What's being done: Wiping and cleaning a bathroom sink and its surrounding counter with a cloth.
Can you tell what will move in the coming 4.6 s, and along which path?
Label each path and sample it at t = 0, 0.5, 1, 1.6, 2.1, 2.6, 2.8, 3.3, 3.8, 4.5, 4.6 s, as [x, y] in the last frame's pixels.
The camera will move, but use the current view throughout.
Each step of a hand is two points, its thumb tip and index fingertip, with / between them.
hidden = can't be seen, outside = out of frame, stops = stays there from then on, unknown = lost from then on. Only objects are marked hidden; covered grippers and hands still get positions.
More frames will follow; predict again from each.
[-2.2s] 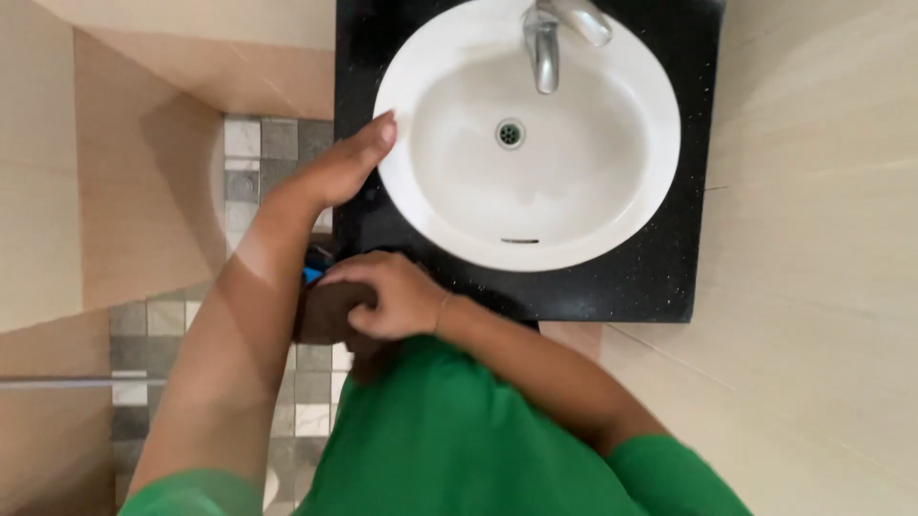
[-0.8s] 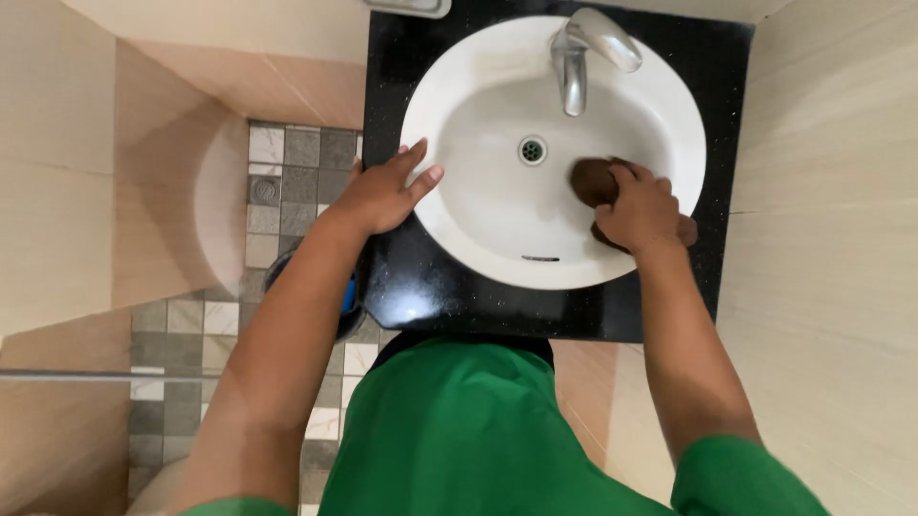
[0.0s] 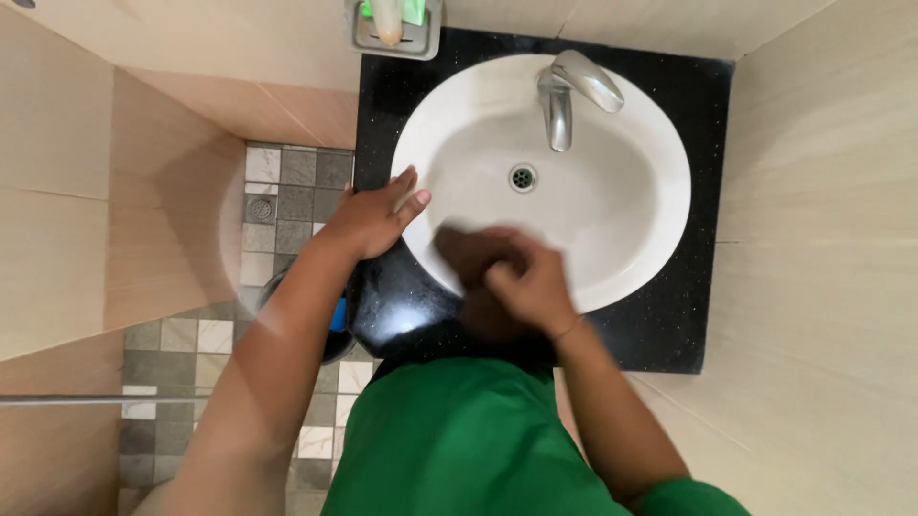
brown cleaning cloth: [480, 272] [497, 185] [603, 242] [482, 235] [428, 267] [473, 211] [464, 260] [706, 288] [446, 317] [456, 241] [447, 235]
left hand: [425, 189]/[411, 171] [432, 195]/[413, 172] [435, 198]/[413, 172] [439, 200]/[417, 172] [429, 192]/[412, 173] [436, 203]/[418, 182] [436, 209]/[419, 188] [455, 223]/[418, 178] [450, 223]/[414, 181] [388, 211]/[404, 189] [348, 211]/[370, 182]
right hand: [504, 264]/[488, 226] [473, 209]/[489, 178] [586, 237]/[570, 221] [464, 244]/[479, 208] [456, 289]/[429, 244] [465, 221]/[474, 185] [469, 272]/[448, 232] [684, 303]/[681, 267] [460, 311]/[449, 262] [454, 234]/[454, 206] [469, 228]/[461, 192]

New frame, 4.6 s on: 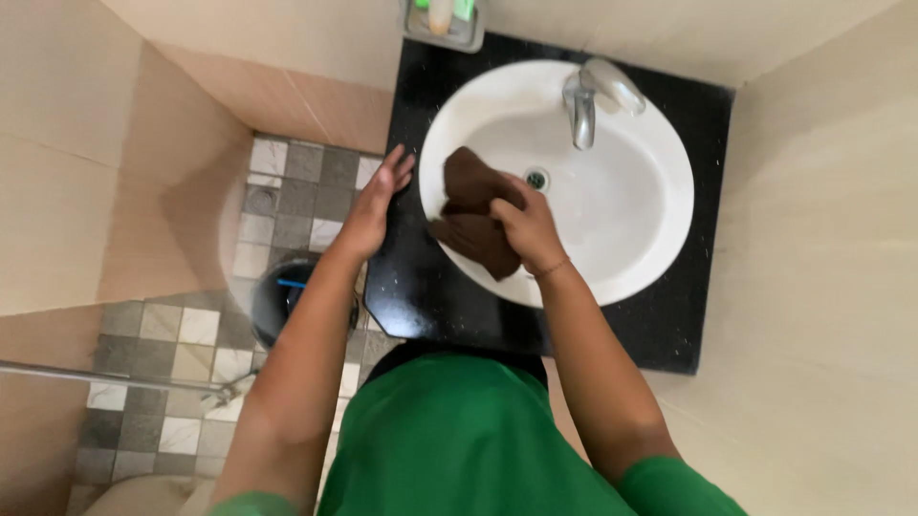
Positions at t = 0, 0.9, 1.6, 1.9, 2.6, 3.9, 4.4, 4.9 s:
brown cleaning cloth: [473, 212] [535, 67] [444, 271] [447, 275] [424, 148] [518, 268] [662, 332] [584, 327]
left hand: [390, 174]/[407, 156] [394, 271]/[410, 257] [439, 283]/[429, 235] [454, 289]/[447, 239] [429, 180]/[423, 133] [516, 306]/[534, 255] [605, 350]/[637, 321] [548, 308]/[568, 305]
right hand: [495, 206]/[489, 174] [515, 104]/[533, 56] [419, 319]/[391, 272] [442, 327]/[429, 271] [457, 458]/[440, 369] [545, 299]/[550, 251] [622, 367]/[678, 322] [557, 361]/[601, 309]

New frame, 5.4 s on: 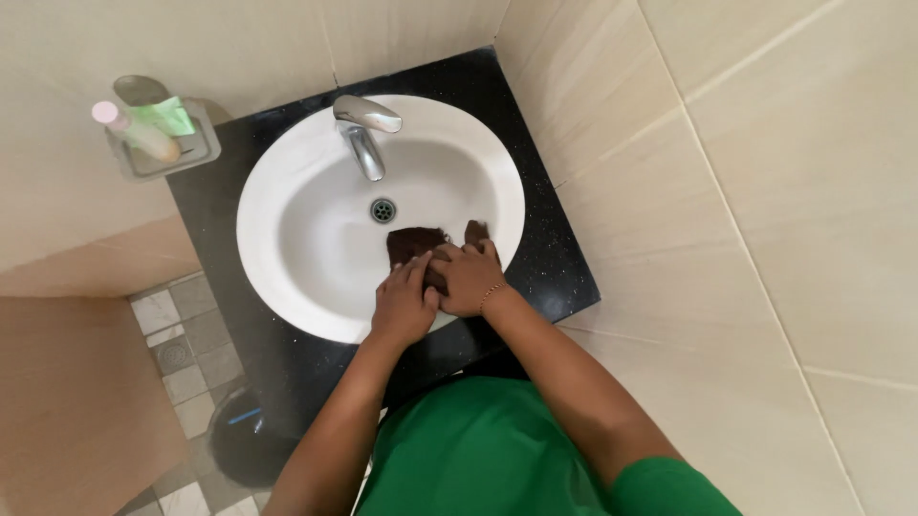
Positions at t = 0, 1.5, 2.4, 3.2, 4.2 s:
brown cleaning cloth: [430, 255] [515, 158] [528, 157] [473, 310] [310, 305]
left hand: [431, 289]/[427, 255] [508, 200]/[509, 154] [530, 208]/[523, 172] [465, 370]/[466, 338] [366, 325]/[301, 307]
right hand: [437, 297]/[428, 264] [527, 203]/[520, 154] [527, 206]/[532, 166] [463, 369]/[477, 330] [393, 104]/[385, 127]

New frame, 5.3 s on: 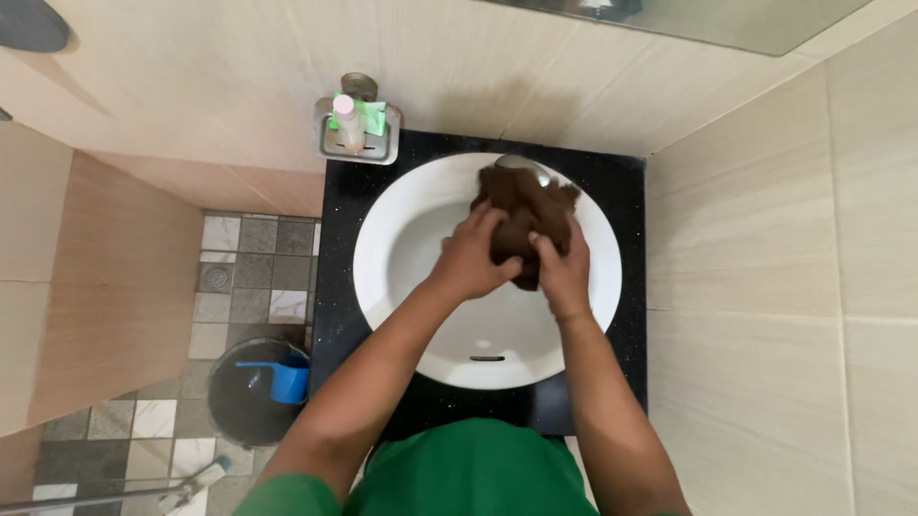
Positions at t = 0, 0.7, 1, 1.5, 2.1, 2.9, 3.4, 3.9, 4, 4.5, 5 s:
brown cleaning cloth: [521, 218] [531, 249] [514, 255] [525, 193] [500, 230] [362, 225] [454, 367] [467, 261] [459, 261] [478, 311] [387, 265]
left hand: [516, 274]/[503, 226] [530, 285]/[510, 237] [526, 283]/[508, 226] [524, 234]/[507, 189] [497, 257]/[479, 201] [365, 271]/[363, 230] [464, 403]/[450, 370] [440, 277]/[439, 260] [438, 285]/[438, 259] [474, 331]/[456, 303] [381, 303]/[384, 258]
right hand: [535, 233]/[548, 211] [547, 259]/[552, 221] [522, 248]/[518, 234] [537, 205]/[536, 185] [522, 238]/[527, 230] [396, 251]/[389, 224] [467, 365]/[466, 357] [477, 285]/[500, 256] [466, 298]/[477, 250] [481, 335]/[470, 294] [412, 305]/[398, 254]

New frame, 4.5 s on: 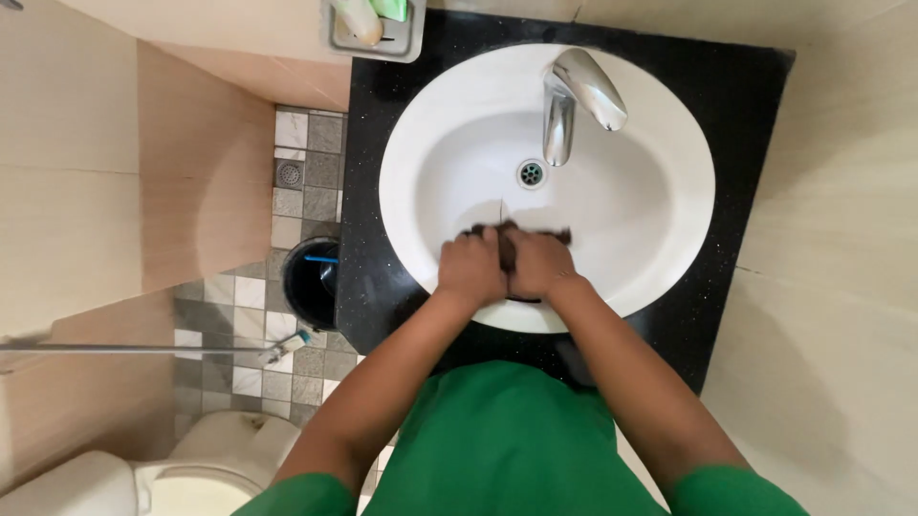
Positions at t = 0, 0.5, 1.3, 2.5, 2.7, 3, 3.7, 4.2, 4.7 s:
brown cleaning cloth: [509, 251] [391, 199] [518, 360] [396, 434] [461, 399] [459, 368] [622, 384] [430, 343] [362, 300]
left hand: [501, 273]/[486, 240] [384, 242]/[387, 190] [494, 410]/[530, 375] [361, 437]/[385, 415] [411, 428]/[442, 411] [417, 408]/[446, 380] [554, 395]/[604, 387] [385, 381]/[417, 353] [323, 332]/[343, 294]
right hand: [510, 278]/[503, 230] [419, 247]/[403, 187] [552, 404]/[540, 362] [427, 453]/[410, 422] [493, 446]/[471, 405] [485, 419]/[471, 382] [622, 430]/[636, 384] [452, 396]/[443, 345] [378, 326]/[372, 298]

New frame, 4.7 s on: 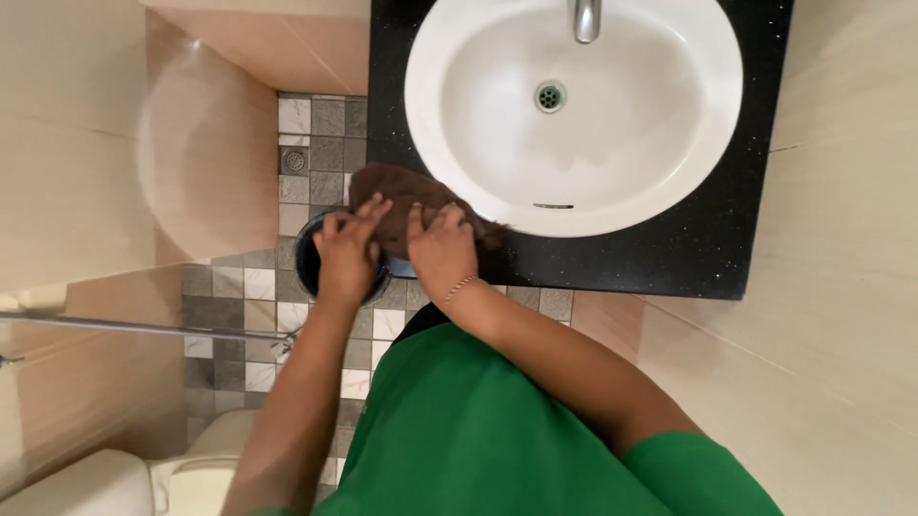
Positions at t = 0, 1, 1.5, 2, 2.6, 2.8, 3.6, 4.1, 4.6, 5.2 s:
brown cleaning cloth: [409, 211] [638, 264] [748, 221] [744, 172] outside outside [746, 15] [787, 3] outside [780, 93]
left hand: [370, 250]/[390, 204] [592, 296]/[639, 265] [701, 219]/[775, 198] [713, 204]/[732, 173] outside outside [805, 27]/outside [811, 1]/outside outside [793, 142]/[772, 137]
right hand: [426, 234]/[418, 208] [644, 317]/[655, 267] [675, 268]/[768, 246] [683, 218]/[749, 179] outside [736, 20]/outside [689, 93]/[755, 55] [723, 70]/[763, 45] outside [751, 129]/[782, 132]

